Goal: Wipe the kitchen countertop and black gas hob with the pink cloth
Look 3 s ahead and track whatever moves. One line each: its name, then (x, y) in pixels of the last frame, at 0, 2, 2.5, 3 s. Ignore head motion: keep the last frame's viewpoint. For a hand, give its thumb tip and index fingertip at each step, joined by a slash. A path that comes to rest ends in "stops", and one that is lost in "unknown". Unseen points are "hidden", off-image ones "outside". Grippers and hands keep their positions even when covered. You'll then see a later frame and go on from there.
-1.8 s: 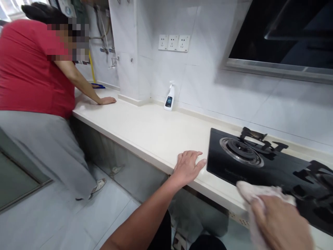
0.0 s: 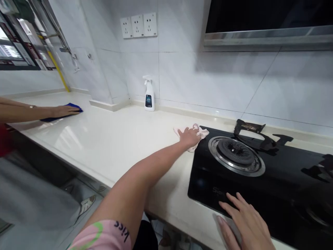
pink cloth: (193, 136) (193, 147) (194, 128) (188, 139)
left hand: (201, 135)/(200, 132) (212, 152)/(208, 142) (207, 126)/(203, 122) (200, 141)/(199, 133)
right hand: (220, 228)/(217, 204) (216, 222)/(217, 202) unknown

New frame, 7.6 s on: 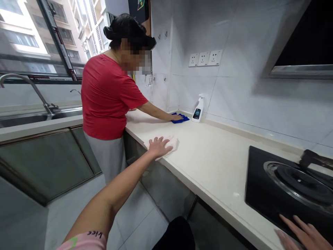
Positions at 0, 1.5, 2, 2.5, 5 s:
pink cloth: (163, 145) (152, 147) (173, 160) (191, 175) hidden
left hand: (173, 146)/(169, 141) (153, 144)/(152, 142) (173, 163)/(171, 159) (193, 180)/(193, 175) (201, 166)/(199, 162)

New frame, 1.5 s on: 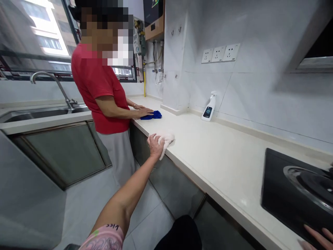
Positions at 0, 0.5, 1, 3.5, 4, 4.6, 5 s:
pink cloth: (162, 142) (182, 157) (201, 172) hidden hidden outside (264, 216)
left hand: (162, 140)/(162, 138) (183, 159)/(180, 155) (203, 178)/(203, 172) (212, 164)/(209, 160) (212, 163)/(209, 160) (209, 160)/(207, 158) (243, 183)/(241, 178)

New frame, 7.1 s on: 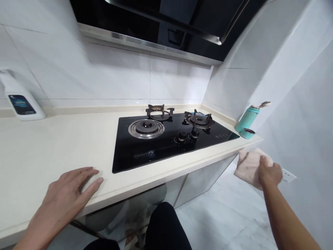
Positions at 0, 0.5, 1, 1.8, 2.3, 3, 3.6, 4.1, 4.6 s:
pink cloth: (252, 167) (226, 158) (229, 135) (198, 146) (209, 143) (195, 131) (193, 130) (196, 130) (211, 139)
right hand: (260, 156)/(264, 163) (225, 153)/(231, 151) (226, 130)/(231, 125) (192, 146)/(189, 142) (204, 140)/(202, 136) (187, 131)/(186, 135) (191, 138)/(189, 138) (185, 129)/(185, 130) (201, 135)/(201, 135)

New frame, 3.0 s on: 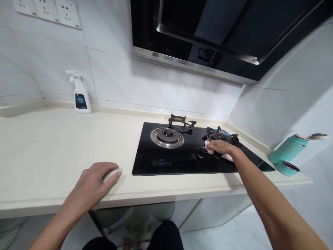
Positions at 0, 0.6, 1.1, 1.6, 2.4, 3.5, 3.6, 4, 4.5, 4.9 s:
pink cloth: (219, 149) (216, 148) (219, 148) (237, 162) (193, 165) (205, 127) (210, 136) (207, 146) (199, 138) (190, 141)
right hand: (208, 147)/(207, 151) (212, 155)/(210, 155) (206, 144)/(206, 146) (224, 154)/(224, 154) (172, 157)/(173, 159) (202, 127)/(209, 121) (206, 131)/(212, 125) (208, 149)/(211, 145) (196, 141)/(198, 134) (186, 145)/(188, 137)

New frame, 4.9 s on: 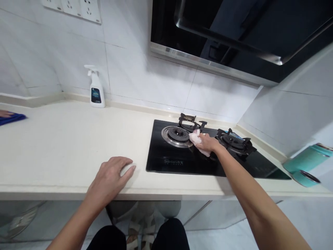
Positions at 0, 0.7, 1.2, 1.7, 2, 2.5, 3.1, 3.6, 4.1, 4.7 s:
pink cloth: (200, 142) (186, 154) (226, 165) (214, 169) (172, 166) (199, 150) (162, 155) (161, 175) (209, 175) (139, 184)
left hand: (134, 167)/(132, 165) (134, 167)/(133, 165) (133, 168)/(132, 166) (134, 168)/(133, 165) (134, 169)/(133, 166) (133, 169)/(133, 167) (133, 170)/(134, 167) (133, 170)/(134, 167) (134, 170)/(135, 167) (122, 160)/(129, 158)
right hand: (196, 145)/(198, 137) (187, 162)/(185, 153) (231, 171)/(226, 156) (214, 174)/(214, 168) (172, 169)/(175, 165) (197, 144)/(200, 144) (159, 157)/(156, 147) (169, 179)/(160, 172) (208, 172)/(206, 167) (139, 186)/(134, 179)

